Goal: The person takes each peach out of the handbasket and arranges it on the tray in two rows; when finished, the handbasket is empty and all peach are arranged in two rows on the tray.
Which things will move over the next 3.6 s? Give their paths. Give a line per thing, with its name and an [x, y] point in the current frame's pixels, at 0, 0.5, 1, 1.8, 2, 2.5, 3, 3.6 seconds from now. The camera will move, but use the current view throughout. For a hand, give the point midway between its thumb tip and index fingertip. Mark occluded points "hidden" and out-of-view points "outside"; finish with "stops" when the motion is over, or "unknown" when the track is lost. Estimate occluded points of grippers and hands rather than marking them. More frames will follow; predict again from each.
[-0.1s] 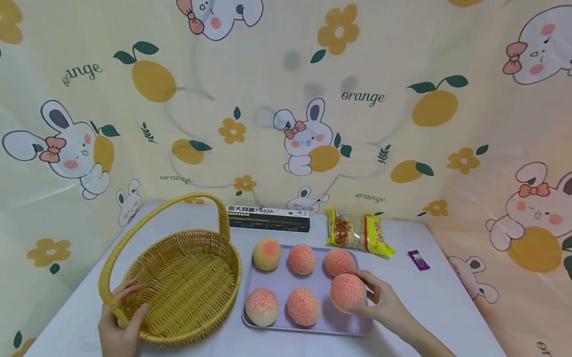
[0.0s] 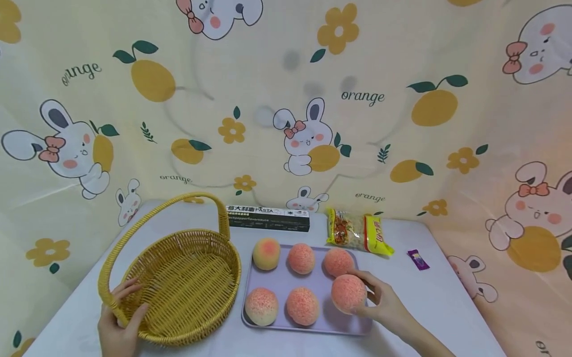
pink peach: [349, 294] [351, 297] [350, 300] [350, 303] [349, 305] [348, 306] [345, 307] hidden
right hand: [353, 286] [356, 291] [355, 293] [355, 297] [354, 298] [352, 299] [348, 300] unknown

